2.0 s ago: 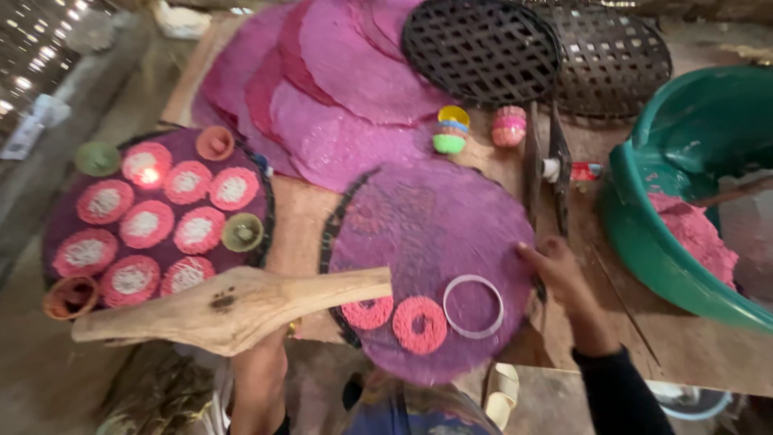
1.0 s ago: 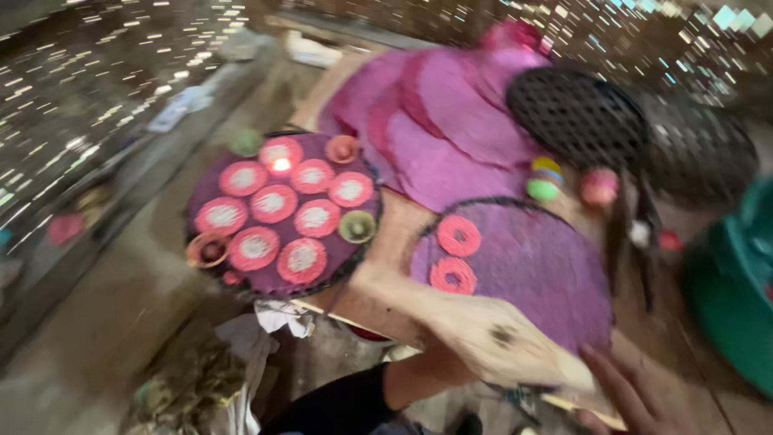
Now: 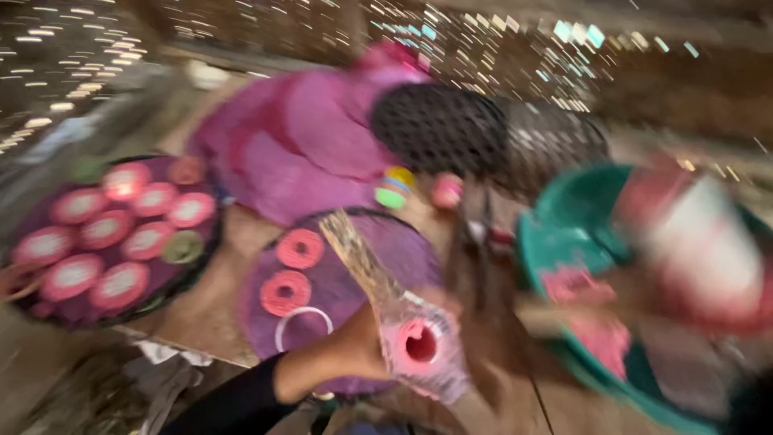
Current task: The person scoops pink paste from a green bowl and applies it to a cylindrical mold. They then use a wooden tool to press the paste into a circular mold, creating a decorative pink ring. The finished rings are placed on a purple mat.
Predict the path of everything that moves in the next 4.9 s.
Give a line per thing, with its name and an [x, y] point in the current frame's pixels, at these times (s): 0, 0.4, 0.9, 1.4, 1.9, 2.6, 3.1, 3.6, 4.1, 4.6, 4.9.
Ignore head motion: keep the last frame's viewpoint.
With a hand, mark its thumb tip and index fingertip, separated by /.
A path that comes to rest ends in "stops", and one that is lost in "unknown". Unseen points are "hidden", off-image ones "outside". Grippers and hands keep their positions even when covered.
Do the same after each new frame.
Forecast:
wooden press plunger with white piston: [713, 284] [467, 180] [405, 172] [395, 187] [407, 185] [389, 189] [385, 191] [383, 188] [380, 166] [336, 176] [284, 142]
wooden press base with brass cylinder: [411, 332] [376, 297] [389, 244] [390, 262] [403, 253] [385, 256] [381, 262] [391, 251] [409, 218] [367, 232] [311, 181]
dark-handled spatula coated in pink paste: hidden hidden [610, 258] [663, 277] [636, 272] [620, 264] [634, 258] [606, 269] [546, 291] [403, 272] [426, 216]
left hand: [444, 375]/[447, 339] [435, 267]/[415, 218] [361, 230]/[362, 179] [340, 239]/[364, 209] [346, 236]/[366, 202] [346, 235]/[358, 207] [326, 229]/[345, 204] [383, 247]/[386, 215] [413, 218]/[414, 190] [374, 215]/[365, 204] [328, 179]/[315, 165]
right hand: [545, 233]/[547, 219] [571, 226]/[579, 203] [636, 258]/[642, 259] [667, 285]/[663, 286] [631, 279]/[626, 278] [616, 272]/[613, 273] [626, 271]/[619, 275] [616, 276]/[611, 276] [581, 316]/[571, 315] [444, 323]/[431, 268] [452, 287]/[455, 245]

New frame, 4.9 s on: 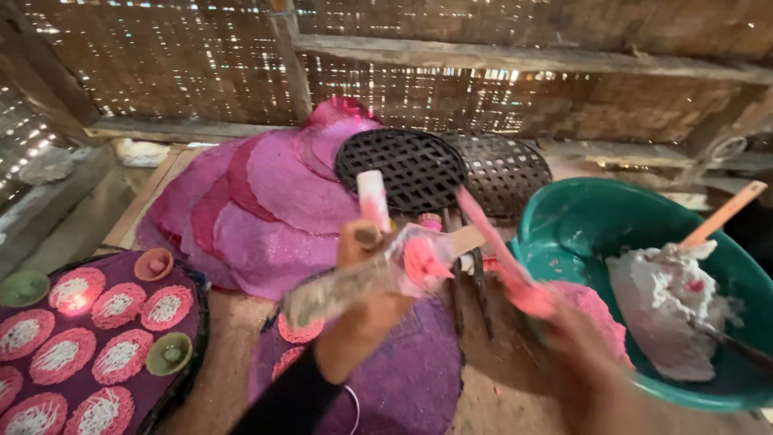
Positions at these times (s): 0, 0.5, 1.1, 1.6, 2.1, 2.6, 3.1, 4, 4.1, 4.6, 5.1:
wooden press plunger with white piston: [370, 224] [350, 221] [370, 229] [423, 328] [476, 318] [401, 380] [433, 346] [336, 387] [335, 386] [354, 375] [322, 395]
wooden press base with brass cylinder: [405, 263] [385, 252] [413, 265] [319, 274] [287, 343] [341, 426] [338, 388] [306, 410] [306, 410] [327, 396] [296, 420]
dark-handled spatula coated in pink paste: [519, 284] [469, 336] [489, 343] [616, 350] [616, 350] hidden hidden hidden hidden hidden hidden
left hand: [423, 260]/[405, 245] [403, 243]/[378, 226] [431, 261]/[408, 243] [349, 275]/[348, 249] [313, 342]/[299, 330] outside/[355, 423] [350, 428]/[338, 389] [196, 363]/[216, 361] [197, 364]/[217, 359] [240, 348]/[253, 350] [196, 366]/[211, 362]
right hand: [542, 350]/[541, 306] [497, 376]/[483, 339] [508, 375]/[503, 349] [545, 339]/[548, 330] [491, 330]/[455, 314] outside/[395, 347] [485, 388]/[474, 395] [404, 401]/[418, 404] [406, 400]/[422, 403] [403, 398]/[435, 402] [376, 419]/[417, 420]

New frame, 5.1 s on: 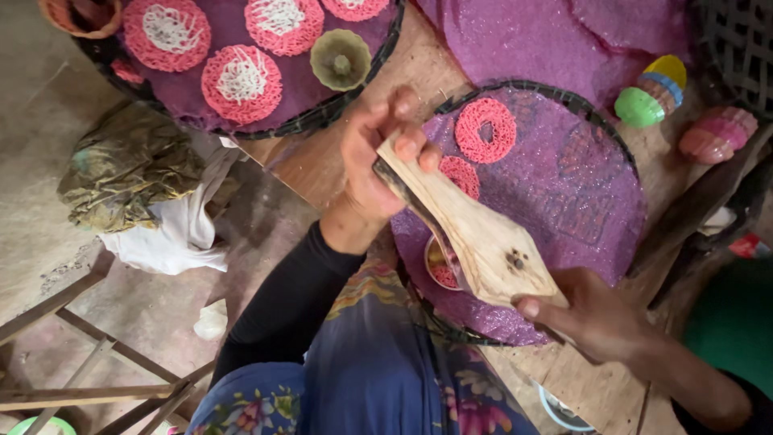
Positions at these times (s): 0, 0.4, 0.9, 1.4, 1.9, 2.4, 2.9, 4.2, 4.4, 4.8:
wooden press plunger with white piston: [489, 245] [575, 261] [444, 209] [500, 211] [735, 319] [727, 308] [768, 309] [521, 245] [531, 244] [512, 226]
wooden press base with brass cylinder: [444, 244] [517, 257] [394, 237] [452, 238] [644, 284] [660, 269] [709, 275] [481, 250] [492, 247] [470, 223]
white plastic ring mold: [451, 259] [451, 259] [467, 262] [520, 302] [467, 244] stops
round woven tray with purple mat: [519, 214] [519, 214] [519, 214] [519, 214] [519, 214] [525, 219] [532, 199] stops
left hand: [380, 106]/[397, 113] [505, 315]/[542, 229] [478, 254]/[455, 189] [516, 268]/[510, 203] [465, 260]/[440, 240] [453, 316]/[434, 319] [423, 215]/[405, 204] [420, 122]/[426, 154] [431, 121]/[433, 154] [408, 96]/[407, 137]
right hand: [516, 301]/[541, 324] [607, 342]/[588, 326] [465, 299]/[482, 244] [513, 353]/[552, 278] [589, 374]/[574, 323] [616, 357]/[597, 297] [649, 364]/[630, 328] [566, 271]/[562, 314] [566, 271]/[580, 318] [537, 256]/[558, 267]

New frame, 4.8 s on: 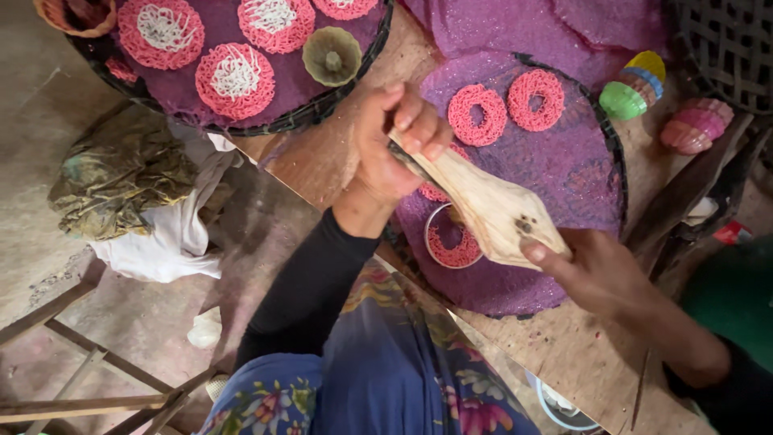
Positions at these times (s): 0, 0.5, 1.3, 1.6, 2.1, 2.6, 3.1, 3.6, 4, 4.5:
wooden press plunger with white piston: [498, 214] [514, 241] [439, 186] [382, 177] [428, 215] [755, 352] outside outside outside [743, 173]
wooden press base with brass cylinder: [457, 211] [474, 248] [317, 117] [387, 157] [517, 231] [673, 321] [662, 333] [764, 365] outside [717, 318]
white plastic ring mold: [455, 236] [455, 236] [461, 236] [521, 179] [519, 156] stops
left hand: [393, 85]/[393, 126] [385, 122]/[429, 148] [467, 224]/[447, 171] [427, 206]/[419, 180] [460, 225]/[467, 200] [682, 323]/[717, 304] [667, 372]/[670, 336] outside outside [698, 171]/[704, 185]
right hand: [523, 244]/[544, 257] [556, 279]/[569, 305] [469, 274]/[477, 220] [521, 211]/[592, 143] [673, 251]/[754, 187] outside outside outside outside outside

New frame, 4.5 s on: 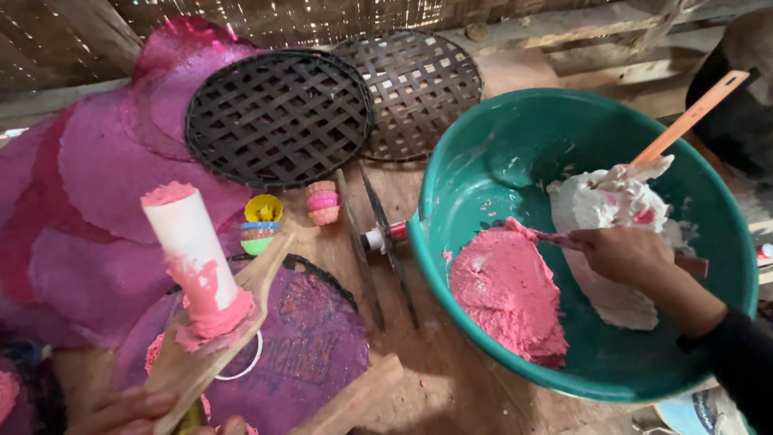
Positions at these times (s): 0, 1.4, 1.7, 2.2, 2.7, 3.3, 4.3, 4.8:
wooden press plunger with white piston: [215, 329] [189, 335] [175, 351] [176, 371] [163, 391] [135, 398] [71, 382] outside
wooden press base with brass cylinder: [338, 408] [285, 421] [275, 431] outside outside outside [162, 412] outside
dark-handled spatula coated in pink paste: [580, 244] [510, 252] [510, 253] [545, 228] [528, 285] [410, 358] [362, 403] [498, 361]
left hand: [120, 414]/[179, 381] [124, 413]/[183, 415] [111, 428]/[172, 429] outside [247, 420]/[201, 392] outside/[231, 433] [206, 398]/[144, 384] outside
right hand: [577, 244]/[571, 238] [512, 257]/[507, 255] [521, 254]/[520, 253] [540, 238]/[542, 238] [563, 346]/[562, 322] outside/[379, 395] outside outside

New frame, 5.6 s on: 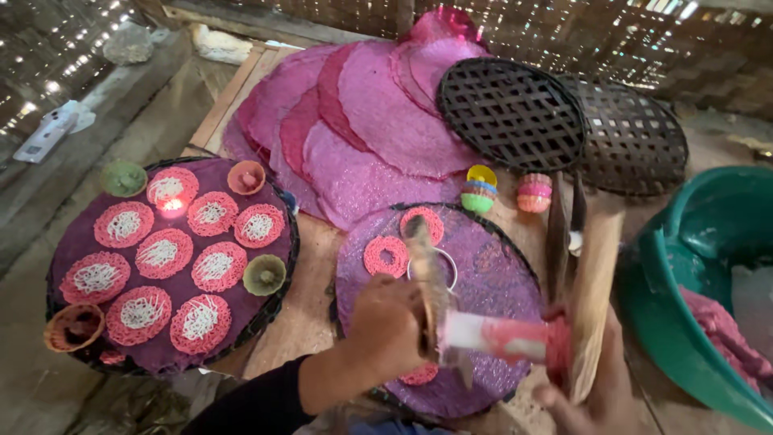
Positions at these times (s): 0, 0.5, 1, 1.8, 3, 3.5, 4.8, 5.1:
wooden press plunger with white piston: [586, 320] [539, 294] [518, 234] [489, 245] [512, 254] [456, 236] [508, 361] [657, 403]
wooden press base with brass cylinder: [432, 314] [497, 298] [482, 251] [464, 256] [483, 265] hidden [447, 289] [597, 390]
left hand: [449, 348]/[444, 307] [510, 310]/[504, 287] [384, 157]/[424, 150] [390, 174]/[397, 185] [372, 168]/[411, 149] [468, 259]/[456, 226] [566, 389]/[576, 371] [570, 388]/[585, 351]
right hand: [540, 391]/[591, 298] [568, 371]/[553, 314] [576, 267]/[556, 295] [539, 263]/[546, 303] [537, 271]/[558, 291] [477, 290]/[475, 271] [651, 320]/[614, 334] [680, 325]/[687, 299]

